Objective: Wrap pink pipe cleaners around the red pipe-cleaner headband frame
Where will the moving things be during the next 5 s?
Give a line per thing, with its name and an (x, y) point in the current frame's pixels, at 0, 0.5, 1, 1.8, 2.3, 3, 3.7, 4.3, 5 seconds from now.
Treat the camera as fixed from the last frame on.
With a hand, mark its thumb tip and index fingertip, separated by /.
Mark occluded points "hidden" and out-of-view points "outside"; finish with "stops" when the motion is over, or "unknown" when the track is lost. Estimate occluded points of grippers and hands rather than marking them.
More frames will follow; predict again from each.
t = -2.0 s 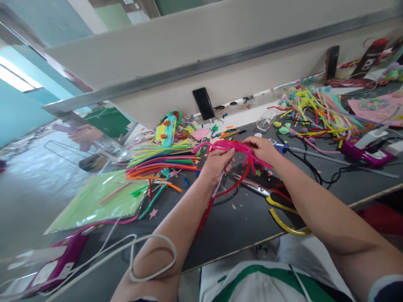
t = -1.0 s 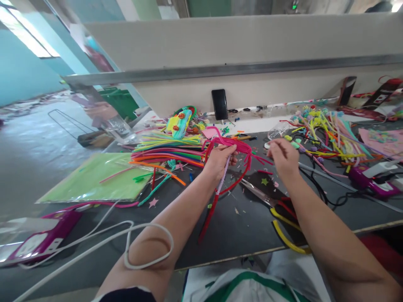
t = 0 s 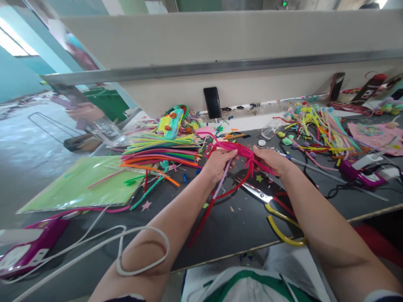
red pipe-cleaner frame with pink pipe cleaners: (234, 157) (234, 158) (233, 158) (233, 160) (235, 161) (234, 152) (232, 146) (228, 147) (228, 148)
right hand: (252, 146)/(250, 162) (248, 155)/(247, 162) (248, 157)/(246, 162) (247, 157)/(247, 164) (246, 159)/(246, 165) (252, 150)/(252, 155) (246, 154)/(248, 161) stops

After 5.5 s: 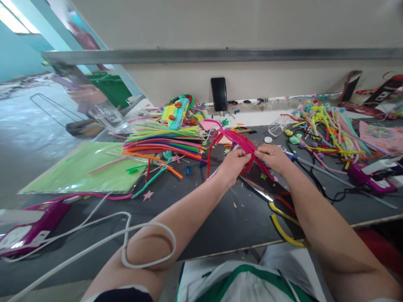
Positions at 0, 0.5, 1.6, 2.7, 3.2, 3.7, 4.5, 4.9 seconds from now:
left hand: (255, 155)/(250, 159) (254, 157)/(252, 160) (258, 156)/(256, 158) (255, 154)/(251, 153) (255, 152)/(255, 151) (253, 149)/(247, 155) (251, 155)/(254, 149) (252, 158)/(253, 151)
right hand: (255, 153)/(264, 159) (253, 153)/(264, 159) (259, 158)/(259, 157) (253, 153)/(258, 155) (253, 150)/(253, 151) stops

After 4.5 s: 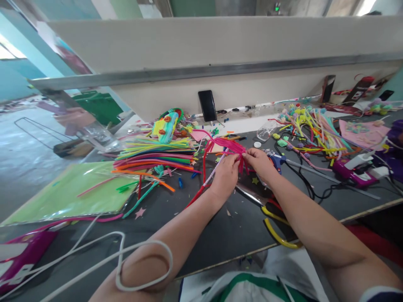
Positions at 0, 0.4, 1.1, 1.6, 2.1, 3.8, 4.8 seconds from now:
red pipe-cleaner frame with pink pipe cleaners: (227, 148) (225, 151) (224, 153) (226, 153) (224, 154) (233, 148) (231, 156)
left hand: (239, 162)/(242, 156) (240, 165)/(242, 158) (246, 164)/(240, 169) (246, 165)/(241, 172) (239, 165)/(241, 172) (208, 140)/(203, 128) (215, 139)/(213, 144)
right hand: (242, 154)/(244, 159) (241, 156)/(244, 159) (242, 160)/(242, 158) (243, 167)/(245, 161) (242, 164)/(246, 166) (258, 146)/(257, 147) (253, 148)/(252, 154)

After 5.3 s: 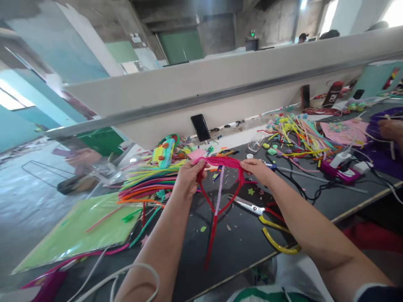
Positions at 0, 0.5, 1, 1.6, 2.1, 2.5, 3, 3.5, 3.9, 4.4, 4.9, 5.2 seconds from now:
red pipe-cleaner frame with pink pipe cleaners: (222, 174) (228, 175) (233, 171) (221, 174) (217, 177) (217, 180) (218, 181) (219, 181) (217, 178) (212, 177) (214, 169) (216, 163)
right hand: (240, 163)/(244, 171) (242, 161)/(244, 167) (243, 162)/(244, 167) (236, 168)/(239, 172) (235, 169)/(240, 175) (233, 172)/(238, 177) (235, 172)/(239, 177) (236, 170)/(238, 175) (236, 169)/(237, 175) (233, 175)/(236, 177) (239, 166)/(239, 166) (239, 168)/(241, 166)

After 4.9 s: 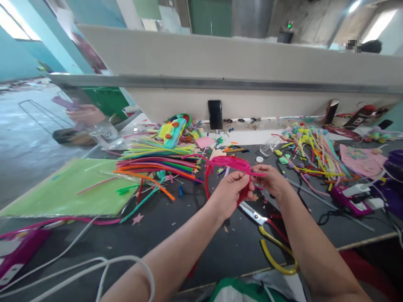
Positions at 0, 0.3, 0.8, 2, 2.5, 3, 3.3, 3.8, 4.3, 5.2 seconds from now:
red pipe-cleaner frame with pink pipe cleaners: (228, 168) (233, 163) (231, 165) (231, 170) (229, 172) (229, 175) (236, 176) (228, 172) (226, 176) (232, 176)
left hand: (252, 177)/(250, 181) (262, 177)/(259, 183) (258, 180)/(254, 188) (244, 177)/(243, 178) (244, 178)/(243, 181) (245, 182)/(242, 182) (236, 183)/(235, 171) (238, 186)/(241, 184) (240, 186)/(244, 190) (216, 163)/(222, 166)
right hand: (254, 171)/(253, 171) (257, 175)/(257, 172) (256, 176)/(256, 178) (248, 171)/(250, 180) (245, 174)/(251, 181) (245, 175)/(250, 181) (244, 175)/(250, 182) (244, 174)/(249, 181) (245, 173)/(248, 180) (255, 166)/(255, 173)

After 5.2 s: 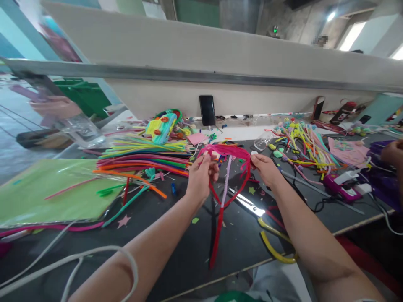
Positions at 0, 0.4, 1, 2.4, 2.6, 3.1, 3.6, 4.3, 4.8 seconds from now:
red pipe-cleaner frame with pink pipe cleaners: (228, 168) (228, 169) (230, 171) (227, 172) (227, 173) (228, 176) (230, 173) (240, 181) (245, 182)
left hand: (211, 154)/(217, 158) (211, 159)/(215, 161) (213, 162)/(218, 169) (207, 159)/(213, 162) (208, 160)/(213, 161) (210, 163)/(215, 163) (215, 161)/(221, 163) (225, 166)/(222, 151) (238, 172)/(240, 169)
right hand: (252, 157)/(251, 165) (246, 163)/(245, 166) (246, 166)/(244, 163) (249, 163)/(248, 152) (248, 165)/(248, 153) (246, 163)/(254, 158) (248, 162)/(244, 153) (245, 171)/(245, 172) (248, 164)/(247, 172)

